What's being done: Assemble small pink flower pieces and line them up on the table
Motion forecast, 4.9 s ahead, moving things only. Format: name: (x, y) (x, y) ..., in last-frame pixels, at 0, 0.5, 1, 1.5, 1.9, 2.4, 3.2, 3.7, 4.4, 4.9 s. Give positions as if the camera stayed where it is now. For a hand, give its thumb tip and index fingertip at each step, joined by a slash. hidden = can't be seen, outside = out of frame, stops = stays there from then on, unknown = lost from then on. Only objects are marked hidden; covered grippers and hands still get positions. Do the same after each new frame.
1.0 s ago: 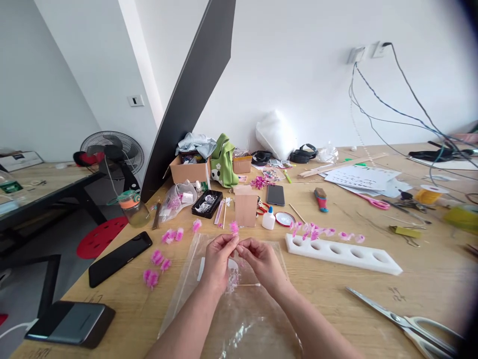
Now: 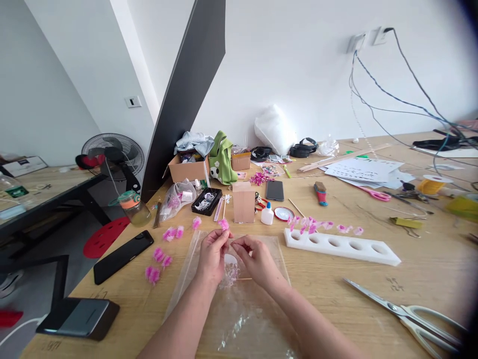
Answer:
pink fuzzy flower piece on wire: (224, 224) (218, 222) (218, 223) (222, 223) (223, 223) (238, 228) (243, 232) (246, 235) (247, 236) (248, 238)
left hand: (231, 232)/(228, 235) (226, 229)/(223, 232) (224, 229)/(222, 232) (228, 230)/(228, 234) (228, 230)/(226, 234) (241, 237)/(239, 240) (244, 239)/(244, 244) (248, 242)/(246, 248) (248, 245)/(248, 250) (248, 246)/(246, 253)
right hand: (236, 244)/(231, 252) (241, 235)/(237, 245) (236, 242)/(232, 251) (232, 248)/(234, 256) (237, 238)/(240, 248) (254, 226)/(248, 226) (247, 234)/(244, 226) (248, 234)/(244, 226) (248, 237)/(243, 228) (249, 238)/(244, 230)

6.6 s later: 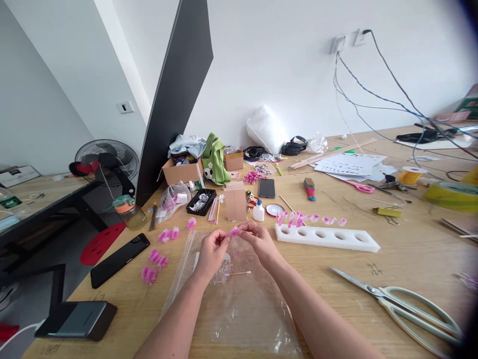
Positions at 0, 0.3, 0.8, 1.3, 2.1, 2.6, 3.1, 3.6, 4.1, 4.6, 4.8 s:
pink fuzzy flower piece on wire: (235, 231) (235, 232) (234, 235) (232, 241) stops
right hand: (237, 230)/(238, 232) (238, 231)/(239, 232) (233, 237)/(234, 239) (233, 239)/(233, 242) (230, 240)/(232, 245) (232, 239)/(233, 243) (230, 237)/(233, 248) (229, 239)/(234, 252) (229, 244)/(233, 252) stops

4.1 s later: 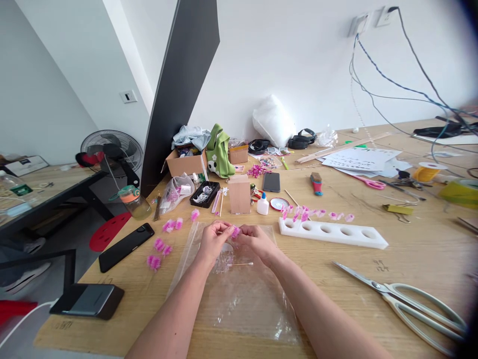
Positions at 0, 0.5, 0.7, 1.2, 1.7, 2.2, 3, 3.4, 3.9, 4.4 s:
right hand: (233, 235)/(237, 244) (232, 236)/(238, 244) (232, 236)/(238, 245) (232, 236)/(238, 245) (234, 234)/(236, 243) (233, 237)/(236, 243) (240, 231)/(239, 235) (233, 228)/(237, 237) (234, 230)/(239, 236) (239, 222)/(241, 227)

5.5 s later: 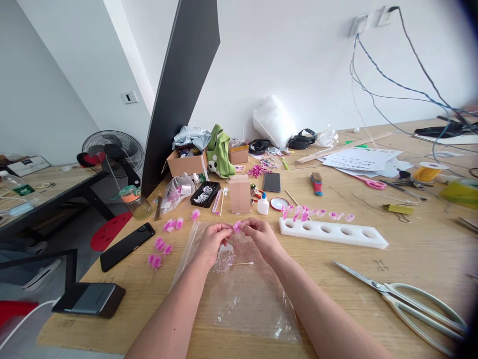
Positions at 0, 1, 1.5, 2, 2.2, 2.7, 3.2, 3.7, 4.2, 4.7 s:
left hand: (234, 231)/(235, 232) (236, 227)/(234, 231) (231, 231)/(238, 225) (240, 235)/(246, 226) (241, 237)/(247, 227) (236, 233)/(245, 221) (235, 236)/(247, 230) (234, 234)/(245, 232) (232, 229)/(234, 226) (233, 231)/(234, 227)
right hand: (240, 227)/(240, 229) (238, 228)/(238, 231) (242, 225)/(241, 229) (247, 226)/(247, 229) (249, 226)/(249, 227) (248, 228)/(248, 227) (246, 231)/(247, 231) (246, 231)/(246, 231) (249, 214)/(248, 226) (238, 222)/(240, 230)

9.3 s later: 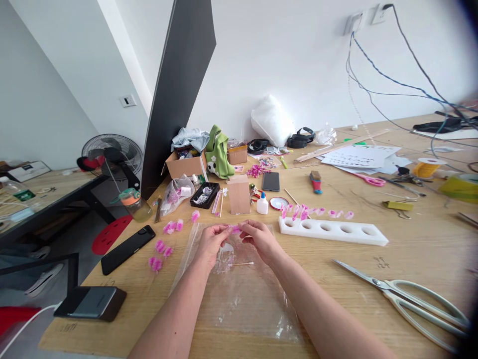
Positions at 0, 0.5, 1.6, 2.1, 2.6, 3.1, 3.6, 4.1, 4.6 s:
right hand: (238, 224)/(240, 231) (233, 232)/(238, 234) (232, 230)/(237, 236) (234, 228)/(239, 236) (234, 227)/(241, 234) (239, 220)/(239, 230) (232, 229)/(238, 236) stops

